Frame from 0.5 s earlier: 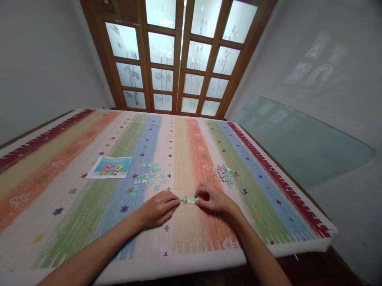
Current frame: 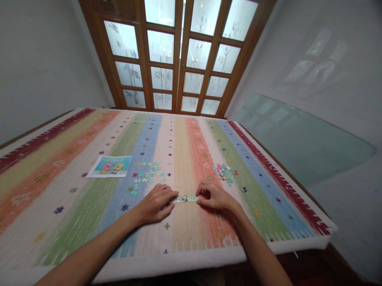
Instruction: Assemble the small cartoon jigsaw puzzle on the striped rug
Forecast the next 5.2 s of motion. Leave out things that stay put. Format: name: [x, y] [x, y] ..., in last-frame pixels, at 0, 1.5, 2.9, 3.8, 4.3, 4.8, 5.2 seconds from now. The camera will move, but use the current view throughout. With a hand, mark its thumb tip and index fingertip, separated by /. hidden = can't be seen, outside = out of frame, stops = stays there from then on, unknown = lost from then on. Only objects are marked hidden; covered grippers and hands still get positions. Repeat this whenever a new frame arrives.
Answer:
pale green patterned puzzle piece: hidden hidden [151, 174] [168, 198] [168, 199] [168, 201] [169, 203]
left hand: [173, 203]/[179, 197] [156, 176]/[157, 174] [157, 174]/[156, 176] [167, 197]/[167, 200] [168, 199]/[168, 202] [169, 199]/[169, 203] [171, 200]/[169, 204]

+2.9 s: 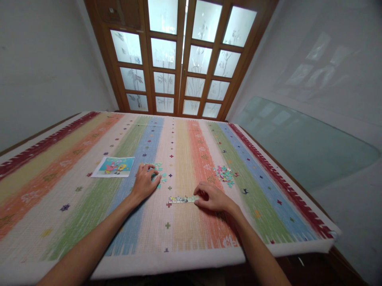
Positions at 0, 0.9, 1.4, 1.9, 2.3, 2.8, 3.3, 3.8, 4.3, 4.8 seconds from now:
pale green patterned puzzle piece: [153, 175] [169, 199] stops
pale green corner puzzle piece: hidden hidden hidden hidden hidden hidden hidden [144, 183] [149, 191] [163, 200]
left hand: [159, 175]/[158, 177] [168, 198]/[168, 201] [170, 200]/[169, 203] [171, 199]/[170, 203] [173, 201]/[171, 204] [173, 200]/[170, 203] [155, 187]/[157, 187] [146, 183]/[145, 185] [148, 191]/[145, 191] [162, 202]/[164, 202]

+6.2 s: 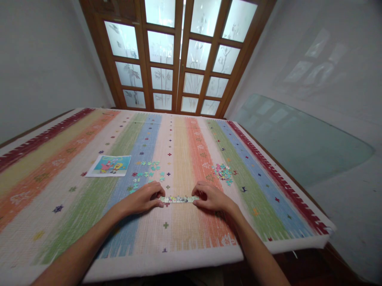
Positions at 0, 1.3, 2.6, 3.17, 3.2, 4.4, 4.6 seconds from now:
left hand: [165, 203]/[162, 200] [164, 202]/[163, 206] [164, 202]/[162, 205] [166, 202]/[162, 205] [165, 201]/[162, 205] [158, 205]/[154, 205] [159, 204]/[154, 204]

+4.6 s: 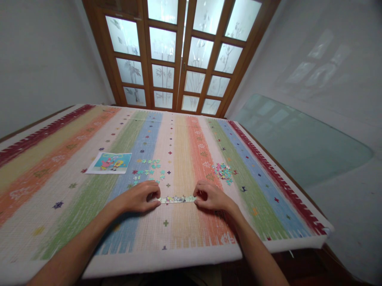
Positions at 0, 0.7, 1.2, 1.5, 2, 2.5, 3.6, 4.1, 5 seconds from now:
turquoise puzzle piece: hidden hidden hidden hidden hidden hidden hidden [146, 172] [159, 184]
left hand: [159, 203]/[155, 202] [140, 178]/[143, 180] [137, 176]/[139, 176] [143, 171]/[145, 165] [137, 167]/[143, 161] [136, 168]/[143, 165] [158, 186]/[158, 187] [145, 173]/[148, 171] [160, 185]/[156, 186]
right hand: [199, 201]/[197, 200] [200, 198]/[197, 198] [201, 197]/[197, 198] [201, 197]/[197, 198] [201, 196]/[196, 198] [201, 197]/[196, 199] [197, 183]/[194, 188] stops

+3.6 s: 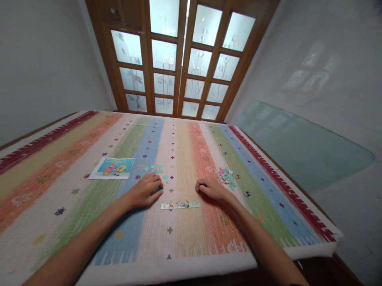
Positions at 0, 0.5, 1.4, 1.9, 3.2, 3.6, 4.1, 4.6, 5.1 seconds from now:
turquoise puzzle piece: hidden [149, 176] [162, 189] [159, 192] [163, 199] [163, 201] [163, 202] hidden hidden
left hand: [162, 191]/[161, 192] [148, 178]/[151, 176] [163, 190]/[159, 191] [158, 192]/[159, 191] [163, 199]/[161, 202] stops
right hand: [201, 188]/[198, 194] [199, 189]/[198, 194] [200, 190]/[198, 194] [200, 191]/[198, 195] [201, 190]/[199, 195] [200, 190]/[199, 195] [201, 191]/[199, 194] [200, 203]/[199, 200] [197, 206]/[197, 204]

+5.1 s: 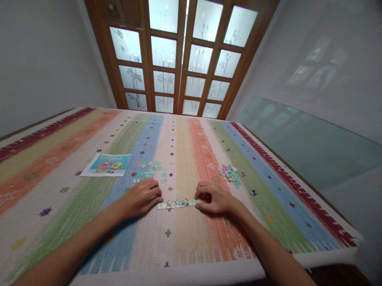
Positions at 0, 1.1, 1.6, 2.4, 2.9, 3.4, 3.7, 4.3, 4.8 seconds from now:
turquoise puzzle piece: hidden [152, 168] [152, 170] [185, 200] [197, 196] stops
left hand: [163, 198]/[159, 201] [149, 171]/[154, 170] [152, 170]/[151, 171] [181, 202]/[180, 202] [163, 200]/[160, 201] [162, 198]/[159, 201] [162, 198]/[159, 201] [163, 200]/[159, 202] [148, 177]/[151, 171]
right hand: [198, 206]/[199, 204] [200, 201]/[199, 203] [199, 196]/[199, 199] [187, 200]/[186, 200] [198, 194]/[195, 195] [198, 197]/[196, 197] [198, 197]/[196, 198] [198, 200]/[197, 200] [199, 191]/[197, 194]

